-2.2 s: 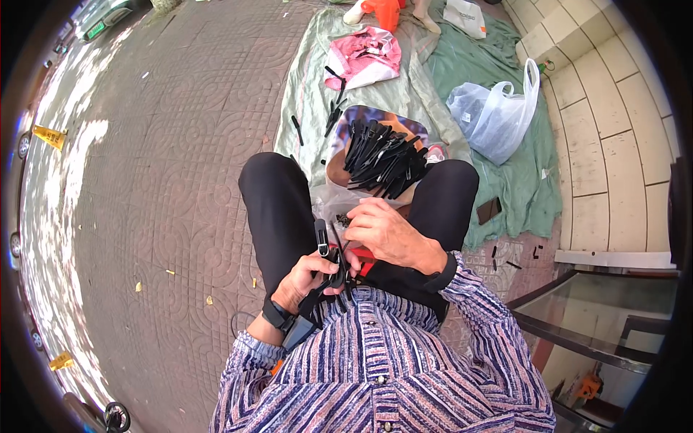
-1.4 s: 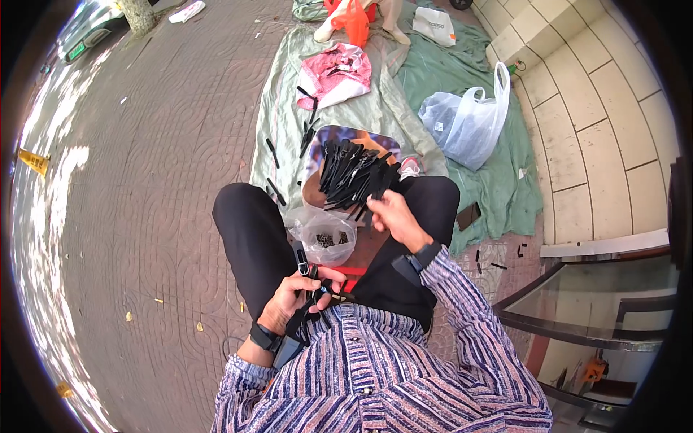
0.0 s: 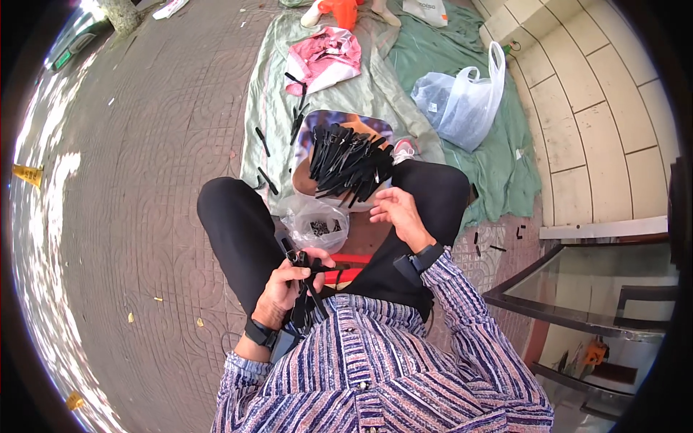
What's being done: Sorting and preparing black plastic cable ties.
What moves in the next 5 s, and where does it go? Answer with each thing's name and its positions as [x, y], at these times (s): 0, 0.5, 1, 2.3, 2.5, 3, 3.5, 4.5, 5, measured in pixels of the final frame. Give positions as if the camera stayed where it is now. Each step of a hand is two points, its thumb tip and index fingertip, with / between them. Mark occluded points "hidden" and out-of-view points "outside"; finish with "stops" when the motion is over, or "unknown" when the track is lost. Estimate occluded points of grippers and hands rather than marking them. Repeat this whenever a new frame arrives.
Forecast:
small bunch of black straps: [303, 281] [307, 275] [307, 267] [313, 262] [323, 263] [311, 277] [299, 268] [367, 235] [318, 248]
left hand: [306, 274]/[325, 256] [301, 266]/[322, 244] [316, 278]/[325, 260] [323, 263]/[329, 271] [327, 267]/[333, 273] [325, 261]/[333, 264] [296, 236]/[309, 237] [304, 243]/[310, 232] [316, 250]/[318, 246]
right hand: [380, 199]/[375, 197] [342, 237]/[339, 241] [359, 245]/[362, 252] [323, 257]/[324, 255] [328, 243]/[328, 247] [381, 152]/[381, 162] [343, 237]/[335, 225] [375, 216]/[373, 216] [317, 243]/[323, 237]

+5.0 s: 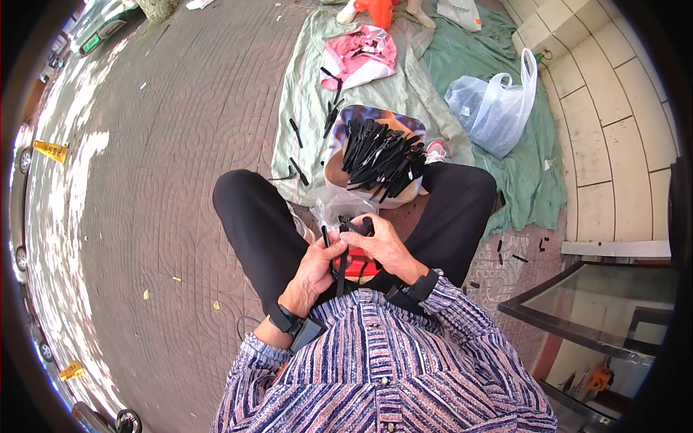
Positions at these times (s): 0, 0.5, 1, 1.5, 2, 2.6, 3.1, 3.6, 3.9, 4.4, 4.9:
small bunch of black straps: [346, 238] [373, 247] [370, 226] [372, 231] [331, 142] [342, 143] hidden hidden hidden hidden hidden
left hand: [344, 240]/[346, 236] [328, 232]/[342, 220] [344, 243]/[338, 211] [361, 246]/[377, 252] [330, 165]/[327, 169] [345, 155]/[337, 147] [339, 142]/[335, 131] [347, 144]/[349, 132] [342, 146]/[341, 131] [347, 199]/[338, 189] [355, 204]/[351, 200]
right hand: [347, 232]/[353, 227] [368, 221]/[362, 232] [365, 200]/[360, 203] [372, 203]/[370, 204] [406, 200]/[401, 197] [402, 206]/[401, 206] [409, 188]/[408, 191] [395, 173]/[399, 175] [397, 180]/[402, 181] [407, 175]/[417, 177] [405, 149]/[421, 141]

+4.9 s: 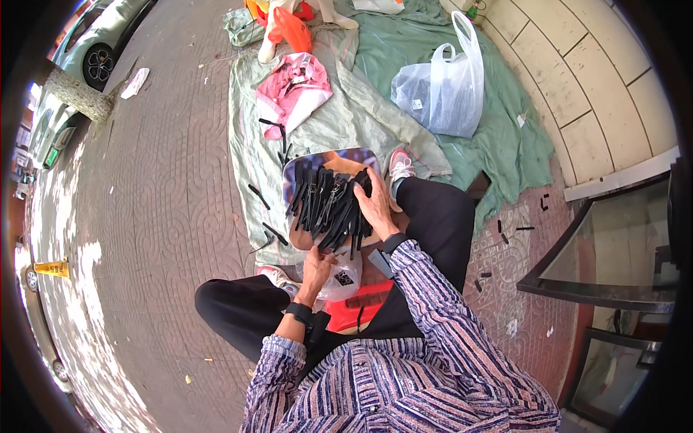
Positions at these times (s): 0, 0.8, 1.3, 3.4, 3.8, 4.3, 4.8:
few black straps: [273, 235] [273, 235] [273, 235] [258, 230] [288, 284] [317, 296] [325, 283]
left hand: [330, 254]/[326, 251] [263, 251]/[260, 247] [274, 247]/[268, 248] [251, 220]/[252, 216] [286, 295]/[283, 267] [311, 305]/[313, 289] [221, 237]/[230, 226]
right hand: [356, 185]/[371, 168] [387, 180]/[392, 169] [459, 208]/[457, 199] [378, 218]/[372, 203] [301, 305]/[297, 306] [313, 307]/[312, 302] [317, 296]/[309, 286]

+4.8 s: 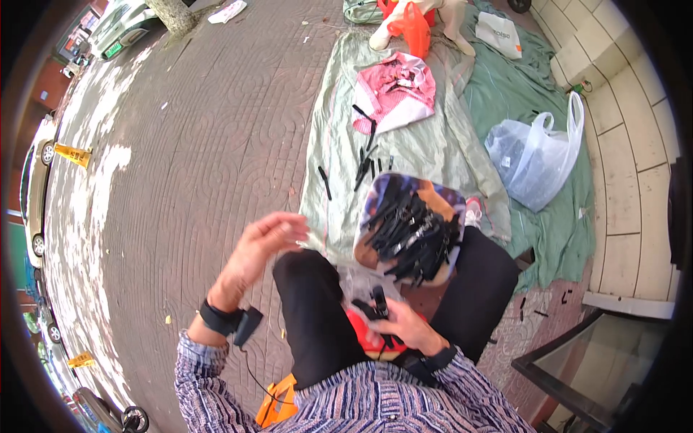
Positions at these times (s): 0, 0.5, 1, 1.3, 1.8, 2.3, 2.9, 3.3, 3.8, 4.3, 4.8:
few black straps: [375, 309] [372, 299] [394, 267] [406, 265] [409, 263] [413, 262] [408, 229] [422, 204] [377, 294] [383, 307] [364, 283]
black strap: [325, 182] [319, 184] [355, 230] hidden hidden hidden hidden hidden hidden hidden hidden
cluster of black straps: [364, 166] [364, 166] [364, 166] [364, 166] [361, 163] [346, 167] [379, 222] [399, 217] hidden hidden hidden
left hand: [296, 230]/[307, 219] [323, 190]/[314, 188] [351, 236]/[353, 236] [385, 274]/[384, 272] [363, 174]/[355, 162] [341, 179]/[339, 179] [356, 227]/[369, 213] [380, 217]/[384, 241] [348, 176]/[351, 178] [323, 255]/[323, 256] [350, 291]/[352, 290]
right hand: [373, 327]/[364, 311] [368, 326]/[363, 310] [381, 293]/[384, 278] [377, 293]/[390, 273] [376, 292]/[372, 294] [390, 285]/[393, 273] [401, 241]/[409, 220] [390, 231]/[389, 218] [363, 317]/[345, 307] [381, 324]/[355, 320] [366, 295]/[349, 307]

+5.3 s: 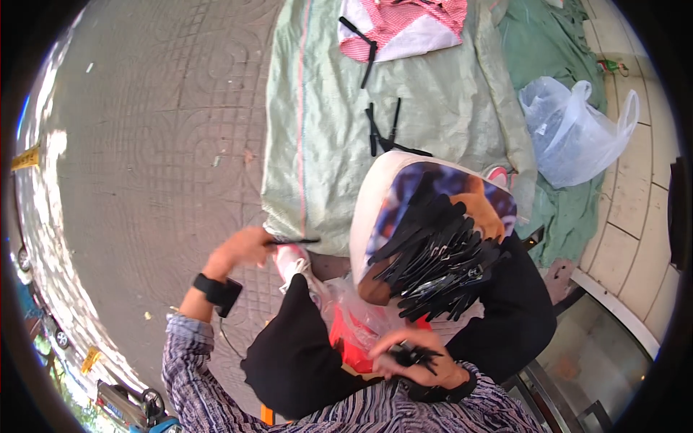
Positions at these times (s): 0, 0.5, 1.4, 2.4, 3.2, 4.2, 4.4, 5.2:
few black straps: [412, 356] [478, 322] [464, 336] hidden hidden hidden hidden [480, 329]
cluster of black straps: [382, 132] [382, 132] [384, 135] [368, 139] [420, 127] [399, 18] [393, 42] [416, 311]
black strap: [368, 65] [368, 65] [368, 65] [368, 65] [439, 121] hidden hidden hidden
black strap: [292, 241] [383, 267] hidden hidden hidden hidden hidden hidden
left hand: [274, 254]/[276, 255] [341, 302]/[341, 312] [374, 132]/[377, 130] [357, 133]/[359, 129] [389, 125]/[389, 119] [400, 30]/[400, 33] [391, 55]/[394, 58] [417, 347]/[416, 344]
right hand: [387, 372]/[375, 354] [469, 311]/[456, 288] [439, 354]/[442, 334] [450, 357]/[449, 330] [442, 351]/[442, 325] [437, 349]/[439, 326] [436, 346]/[449, 329] [458, 322]/[469, 299]

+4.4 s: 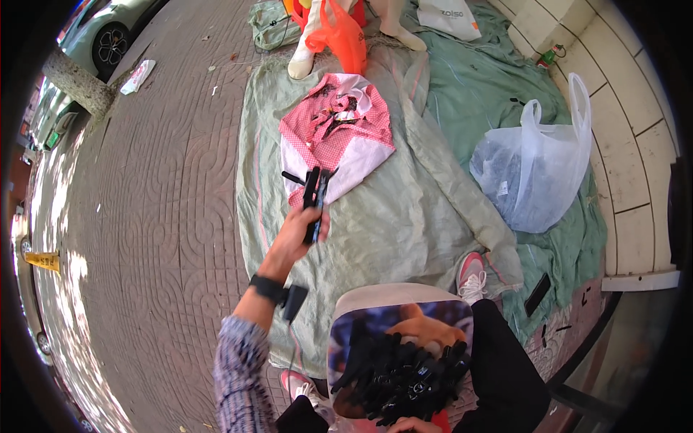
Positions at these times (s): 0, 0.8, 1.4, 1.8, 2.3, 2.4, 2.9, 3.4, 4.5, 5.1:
few black straps: hidden outside [410, 396] [396, 401] [408, 415] [409, 416] [405, 411] [404, 424] outside [457, 420]
cluster of black straps: [315, 200] outside [378, 415] [386, 428] outside outside hidden hidden hidden hidden
black strap: hidden hidden hidden hidden hidden hidden [342, 401] [359, 402] [332, 273] hidden
left hand: [320, 210]/[324, 211] outside [383, 399]/[393, 390] [378, 425]/[392, 406] [373, 424]/[376, 420] [366, 427]/outside [361, 418]/[368, 411] outside/[394, 410] [308, 276]/[309, 272] [382, 319]/[402, 291]
right hand: outside [380, 432]/[384, 417] [396, 399]/[389, 378] [378, 411]/[380, 391] [399, 400]/[400, 388] [408, 396]/[408, 387] [396, 404]/[398, 390] [395, 428]/[388, 414] outside/[446, 432] [436, 420]/[453, 401]

